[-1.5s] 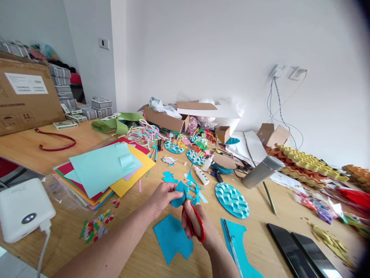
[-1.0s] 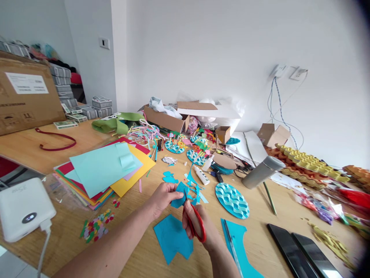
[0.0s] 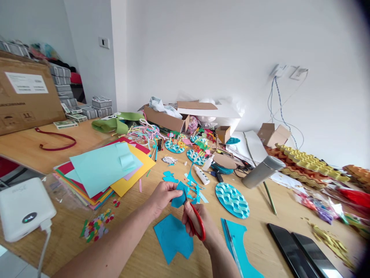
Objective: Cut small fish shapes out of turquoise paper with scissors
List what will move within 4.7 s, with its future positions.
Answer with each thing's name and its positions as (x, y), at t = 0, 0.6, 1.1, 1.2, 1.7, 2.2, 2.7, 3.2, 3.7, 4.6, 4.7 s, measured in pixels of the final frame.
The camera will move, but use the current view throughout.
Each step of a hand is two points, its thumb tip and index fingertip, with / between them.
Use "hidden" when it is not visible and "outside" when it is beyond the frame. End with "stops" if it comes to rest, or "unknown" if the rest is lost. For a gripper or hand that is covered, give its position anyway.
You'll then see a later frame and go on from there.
right hand: (184, 200)/(183, 224) (185, 199)/(184, 227) (184, 201)/(185, 227) (184, 200)/(186, 228) (184, 200)/(185, 227) (184, 199)/(186, 228) (185, 199)/(186, 227) (185, 200)/(186, 228) (185, 201)/(185, 227) (185, 203)/(187, 232) (185, 202)/(187, 231)

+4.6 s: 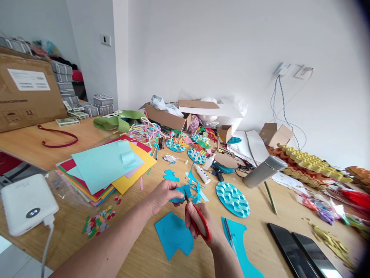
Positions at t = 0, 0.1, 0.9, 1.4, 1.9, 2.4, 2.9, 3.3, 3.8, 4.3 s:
small turquoise paper piece: (182, 194) (182, 194) (181, 191) (185, 195) (184, 195) (187, 199) (187, 201) stops
left hand: (186, 195)/(185, 197) (185, 195)/(186, 196) (186, 187)/(180, 187) (187, 193)/(181, 189) (186, 188)/(179, 187) (187, 191)/(183, 192) (186, 193)/(184, 197) stops
right hand: (186, 201)/(188, 229) (186, 201)/(188, 228) (187, 197)/(184, 223) (190, 196)/(186, 223) (189, 199)/(184, 224) (192, 199)/(186, 225) (180, 223)/(185, 226) (177, 225)/(183, 224) (179, 216)/(186, 226) (181, 212)/(184, 222)

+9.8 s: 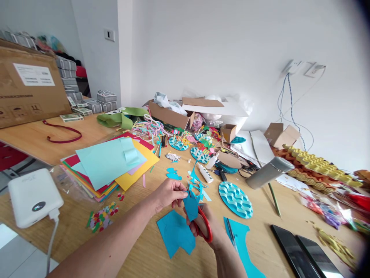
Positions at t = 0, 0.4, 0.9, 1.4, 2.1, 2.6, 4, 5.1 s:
red-handled scissors: (197, 214) (197, 214) (197, 214) (197, 214) (197, 214) (198, 215) (197, 206) (193, 209)
small turquoise paper piece: (191, 205) (191, 205) (190, 206) (191, 207) (190, 207) (192, 207) (183, 184) (180, 185)
left hand: (190, 194)/(186, 197) (191, 194)/(186, 196) (192, 195)/(186, 197) (191, 195)/(186, 197) (190, 196)/(186, 197) (194, 197)/(188, 201) (191, 191)/(188, 180) (188, 190)/(181, 180)
right hand: (182, 208)/(189, 223) (182, 208)/(189, 223) (182, 211)/(186, 223) (186, 213)/(191, 226) (183, 212)/(192, 227) (183, 210)/(192, 224) (184, 200)/(187, 217) (188, 196)/(181, 217)

